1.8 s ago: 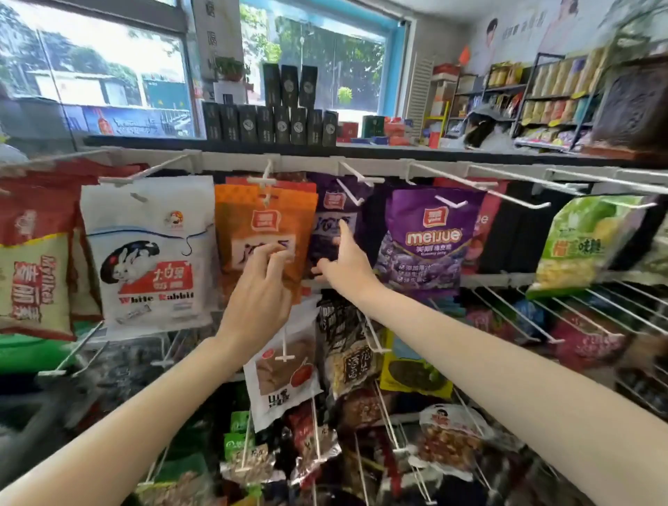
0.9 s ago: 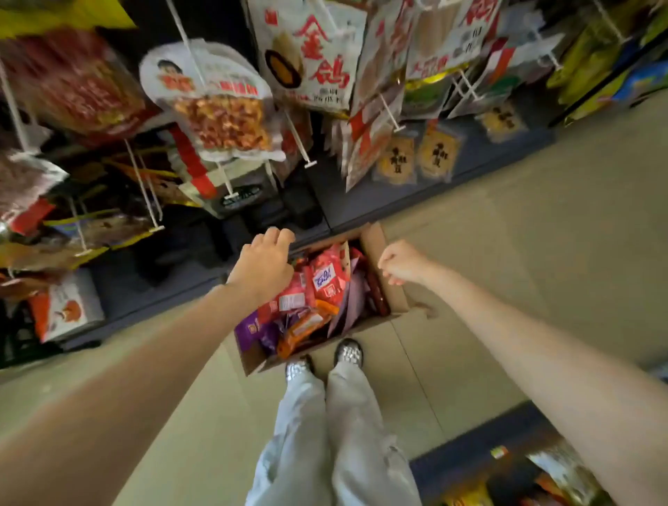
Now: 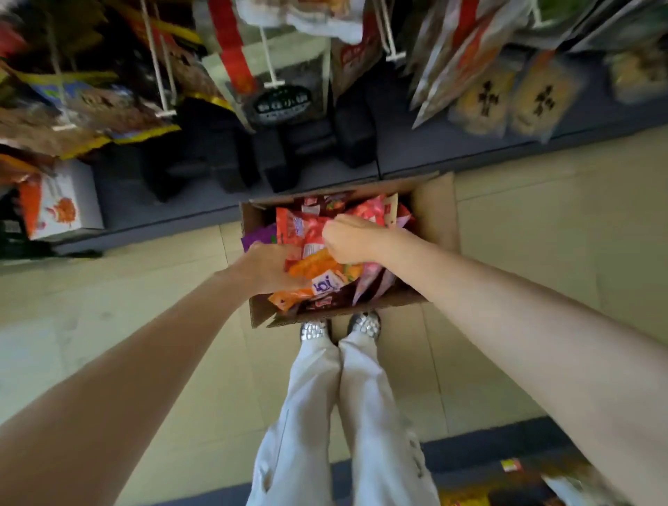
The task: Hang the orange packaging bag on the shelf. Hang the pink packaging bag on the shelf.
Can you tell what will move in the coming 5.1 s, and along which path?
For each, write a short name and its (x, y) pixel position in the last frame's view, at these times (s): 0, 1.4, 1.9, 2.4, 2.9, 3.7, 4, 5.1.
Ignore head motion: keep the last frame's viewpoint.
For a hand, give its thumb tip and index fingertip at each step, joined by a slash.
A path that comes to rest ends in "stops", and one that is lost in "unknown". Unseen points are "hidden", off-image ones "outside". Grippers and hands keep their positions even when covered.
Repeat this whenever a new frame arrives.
pink candy bag: (369, 280) (369, 280) (369, 280) (369, 280) (369, 280) (369, 280) (387, 267) hidden

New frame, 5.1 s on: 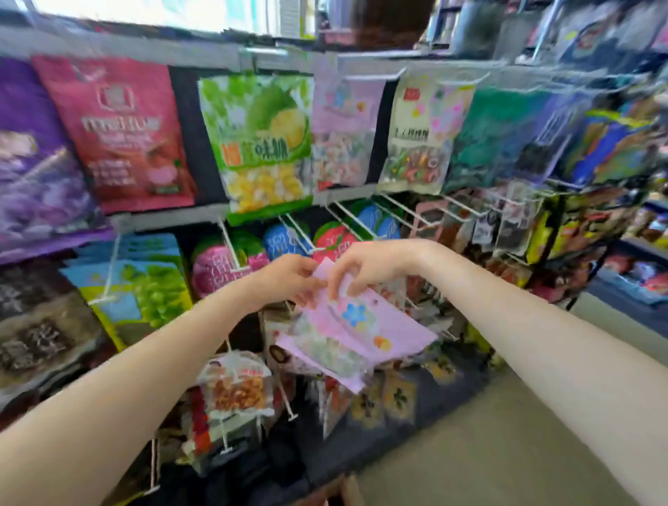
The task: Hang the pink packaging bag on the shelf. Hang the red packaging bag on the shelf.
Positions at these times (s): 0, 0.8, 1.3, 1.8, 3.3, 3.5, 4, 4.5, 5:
pink candy bag: (355, 334) (437, 180) (388, 138) (372, 144) hidden hidden hidden hidden (362, 148)
red candy bag: outside outside outside outside outside outside outside outside (217, 341)
left hand: (322, 285)/(320, 292) (397, 119)/(405, 133) (363, 59)/(371, 77) (349, 83)/(335, 51) (245, 494)/(247, 471) outside outside outside/(274, 480) (178, 314)/(162, 311)
right hand: (353, 294)/(333, 304) (445, 120)/(465, 120) (410, 62)/(419, 69) (385, 66)/(385, 80) (339, 453)/(329, 458) outside outside (289, 499)/(284, 505) (196, 318)/(198, 282)

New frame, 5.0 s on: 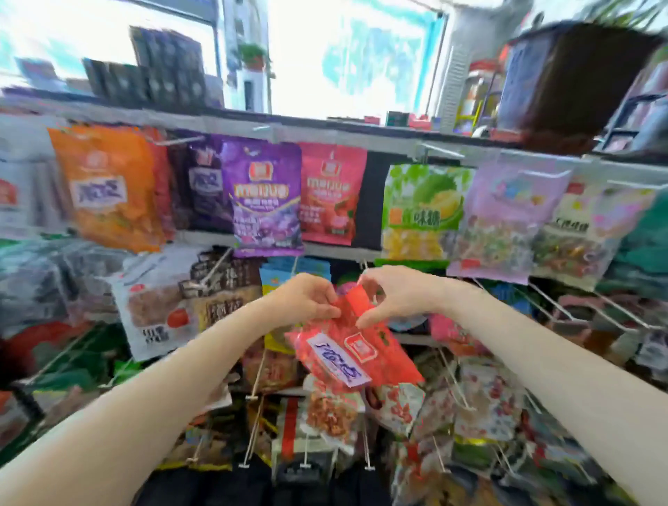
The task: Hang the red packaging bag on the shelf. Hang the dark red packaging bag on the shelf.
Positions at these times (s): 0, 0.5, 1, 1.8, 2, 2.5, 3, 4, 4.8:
red candy bag: (353, 349) (214, 277) (111, 269) (109, 198) (116, 206) (111, 185) (135, 151) stops
left hand: (335, 319)/(331, 312) (117, 192)/(114, 172) (41, 190)/(45, 199) (44, 119)/(42, 118) (56, 123)/(54, 122) (67, 196)/(66, 163) (211, 365)/(227, 347) outside outside
right hand: (352, 325)/(356, 300) (173, 215)/(190, 215) (58, 196)/(66, 200) (85, 121)/(92, 136) (98, 128)/(106, 138) (131, 203)/(143, 168) (248, 371)/(245, 358) outside outside

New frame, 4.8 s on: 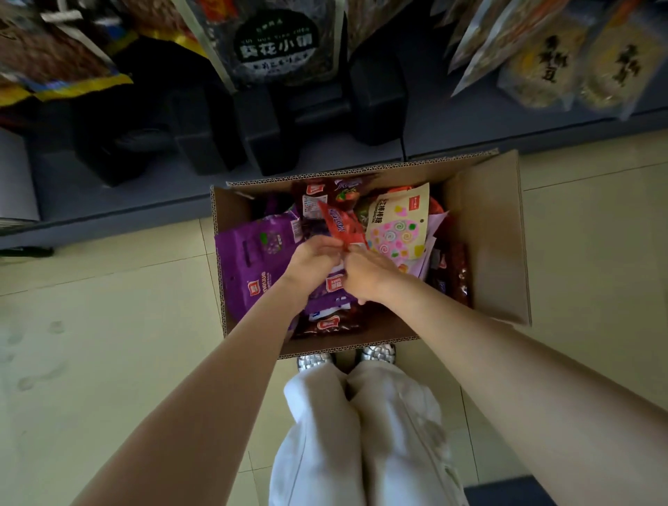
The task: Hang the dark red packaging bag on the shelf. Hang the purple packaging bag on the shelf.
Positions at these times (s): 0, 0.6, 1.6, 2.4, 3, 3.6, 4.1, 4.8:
dark red candy bag: (326, 196) (326, 196) (326, 196) (326, 196) (326, 196) (326, 196) (328, 199) (346, 225)

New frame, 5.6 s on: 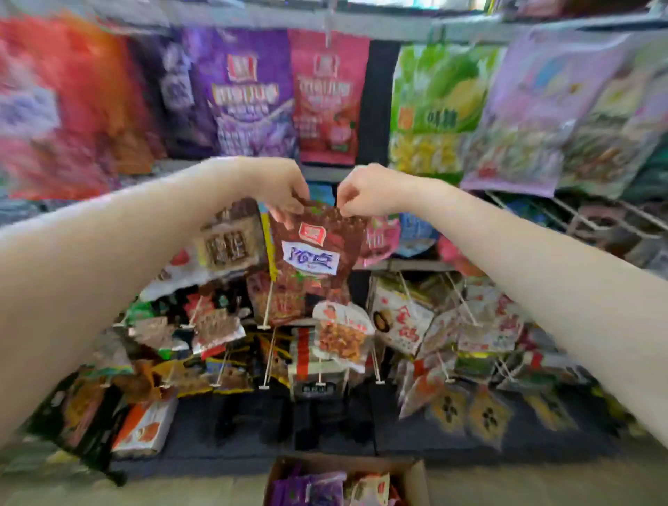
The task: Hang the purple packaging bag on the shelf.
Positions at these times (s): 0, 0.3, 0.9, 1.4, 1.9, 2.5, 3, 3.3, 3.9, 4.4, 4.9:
dark red candy bag: (311, 261) (286, 242) (63, 161) (82, 173) (162, 137) (203, 125) (183, 104) stops
purple Meijue gummy bag: (290, 490) (290, 490) (290, 490) (290, 490) (290, 490) (290, 490) (290, 490) (290, 490) (290, 490) outside (374, 324)
left hand: (297, 209)/(298, 219) (256, 155)/(247, 165) outside outside (78, 18)/(88, 34) (106, 98)/(109, 45) (173, 150)/(188, 143) (293, 271)/(301, 270) (284, 478)/(280, 461) (317, 485)/(316, 491) (369, 299)/(364, 303)
right hand: (345, 210)/(337, 218) (274, 125)/(259, 125) (13, 44)/(40, 57) (34, 75)/(49, 83) (106, 23)/(118, 37) (167, 25)/(175, 27) (181, 56)/(172, 48) (297, 215)/(292, 211) (343, 488)/(336, 487) outside/(321, 505) (368, 315)/(383, 308)

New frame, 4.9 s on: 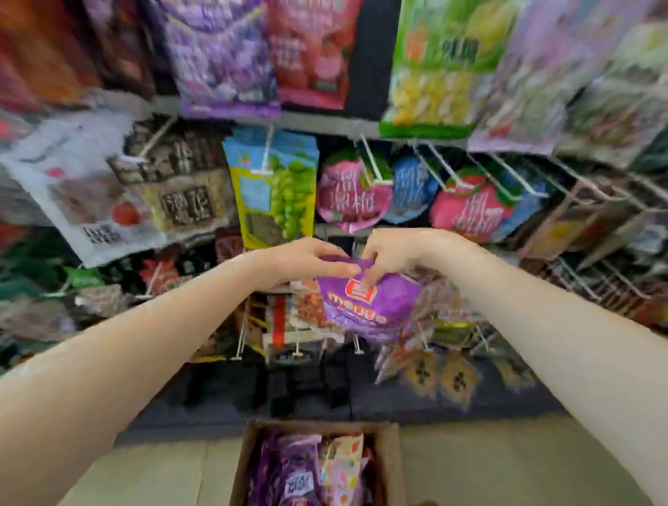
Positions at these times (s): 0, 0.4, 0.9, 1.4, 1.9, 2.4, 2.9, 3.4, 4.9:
purple Meijue gummy bag: (365, 303) (277, 139) (194, 39) (189, 3) (197, 28) (194, 68) stops
purple candy bag with white label: (300, 478) (300, 478) (300, 478) (300, 478) (300, 478) (300, 478) (300, 478) (300, 474) (372, 264)
left hand: (360, 273)/(353, 277) (264, 6)/(259, 26) outside outside outside (287, 237)/(297, 225) (277, 445)/(284, 431) (285, 484)/(294, 468) (363, 222)/(350, 223)
right hand: (357, 291)/(376, 284) (333, 22)/(335, 28) outside outside outside (326, 193)/(317, 177) (339, 465)/(333, 463) (300, 505)/(301, 505) (370, 219)/(364, 184)

